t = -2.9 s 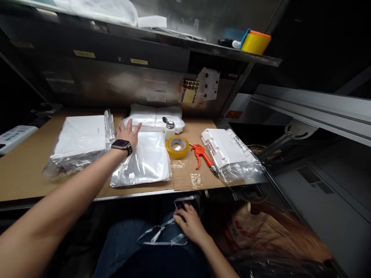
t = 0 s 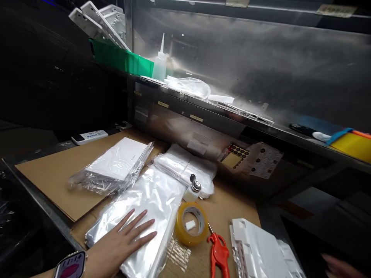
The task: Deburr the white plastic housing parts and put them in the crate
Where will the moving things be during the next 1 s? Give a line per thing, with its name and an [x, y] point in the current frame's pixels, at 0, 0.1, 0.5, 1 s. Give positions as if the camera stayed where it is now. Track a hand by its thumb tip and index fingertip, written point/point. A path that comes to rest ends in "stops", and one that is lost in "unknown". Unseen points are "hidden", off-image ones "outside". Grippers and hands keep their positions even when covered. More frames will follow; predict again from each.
left hand: [118, 253]/[157, 233] [121, 245]/[158, 233] [145, 253]/[164, 237] [137, 237]/[165, 226]

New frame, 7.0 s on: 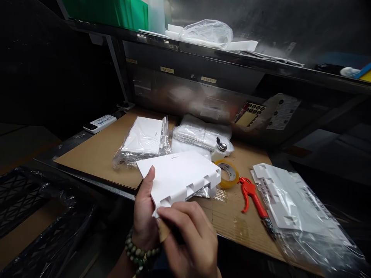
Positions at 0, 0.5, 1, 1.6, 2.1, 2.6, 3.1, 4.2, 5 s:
white plastic housing: [179, 178] [181, 191] [189, 198] [200, 197] [193, 194] [175, 185] [174, 179] [191, 183] [180, 187]
small white wipe: [157, 213] [256, 199] [253, 199] [271, 204] [257, 184] [224, 145] [222, 145] [169, 200] [216, 183]
left hand: [155, 168]/[175, 160] [108, 179]/[150, 164] [153, 190]/[164, 178] [184, 202]/[188, 202] [177, 203]/[186, 200] [163, 193]/[167, 188] [165, 188]/[167, 182] [179, 198]/[186, 201] [168, 199]/[176, 195]
right hand: [164, 221]/[159, 213] [259, 201]/[256, 196] [254, 203]/[248, 195] [275, 205]/[272, 200] [258, 184]/[257, 177] [227, 145]/[223, 145] [227, 144]/[223, 145] [180, 203]/[174, 197] [222, 184]/[219, 183]

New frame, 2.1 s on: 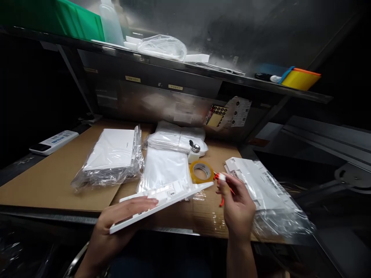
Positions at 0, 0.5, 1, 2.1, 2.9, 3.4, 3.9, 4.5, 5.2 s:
white plastic housing: [163, 201] [144, 197] [143, 191] [160, 191] [149, 198] [148, 194] [148, 196] [152, 193] [151, 197]
small white wipe: [221, 178] [197, 146] [195, 147] [130, 215] [182, 186] [214, 174] [191, 180] [136, 215] [218, 176]
left hand: [147, 215]/[155, 209] [132, 208]/[135, 201] [134, 202]/[135, 195] [147, 210]/[154, 210] [137, 213]/[144, 207] [134, 205]/[134, 200] [139, 208]/[142, 204] [143, 217]/[148, 211] [132, 209]/[137, 208]
right hand: [222, 178]/[222, 172] [200, 145]/[196, 147] [199, 145]/[196, 147] [141, 216]/[136, 210] [188, 186]/[184, 185] [219, 177]/[217, 174] [197, 183]/[193, 180] [145, 214]/[138, 213] [223, 173]/[218, 174]

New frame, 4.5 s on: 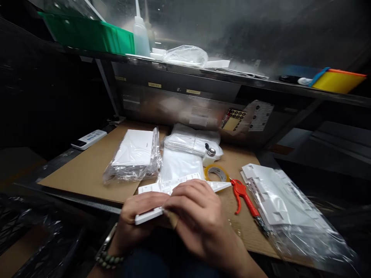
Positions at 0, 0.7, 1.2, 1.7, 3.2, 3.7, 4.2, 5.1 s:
white plastic housing: [174, 192] [174, 195] [206, 196] [191, 190] [170, 188] [170, 199] [170, 209] [182, 219]
small white wipe: [164, 209] [238, 182] [274, 202] [217, 203] [244, 194] [216, 206] [227, 175] [184, 180]
left hand: [166, 212]/[172, 208] [157, 204]/[162, 203] [157, 177]/[180, 171] [172, 198]/[172, 166] [146, 180]/[146, 172] unknown
right hand: [172, 210]/[166, 207] [244, 180]/[238, 180] [281, 202]/[271, 196] [219, 210]/[219, 202] [246, 199]/[244, 194] [228, 206]/[222, 201] [234, 179]/[229, 174] [192, 186]/[182, 182]

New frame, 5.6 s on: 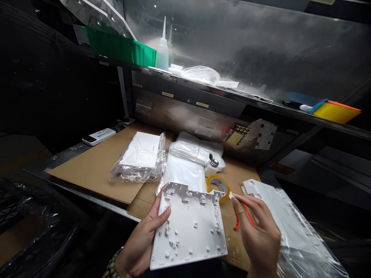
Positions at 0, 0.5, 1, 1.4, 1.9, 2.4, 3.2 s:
white plastic housing: [189, 225] [184, 215] [167, 210] [184, 216] [251, 248] [261, 251] [180, 244]
small white wipe: [231, 195] [260, 209] [216, 191] [218, 190] stops
single clear plastic bag: hidden hidden hidden hidden [184, 181] [187, 183] [191, 184]
left hand: [172, 206]/[165, 189] [159, 196]/[162, 186] [136, 192]/[160, 189] [157, 192]/[168, 191] [188, 212]/[188, 205] [182, 205]/[183, 205] [196, 202]/[186, 190]
right hand: [235, 202]/[236, 196] [261, 213]/[265, 209] [222, 194]/[220, 191] [229, 208]/[218, 203] [291, 267]/[271, 253] outside/[283, 258] [224, 236]/[209, 229]

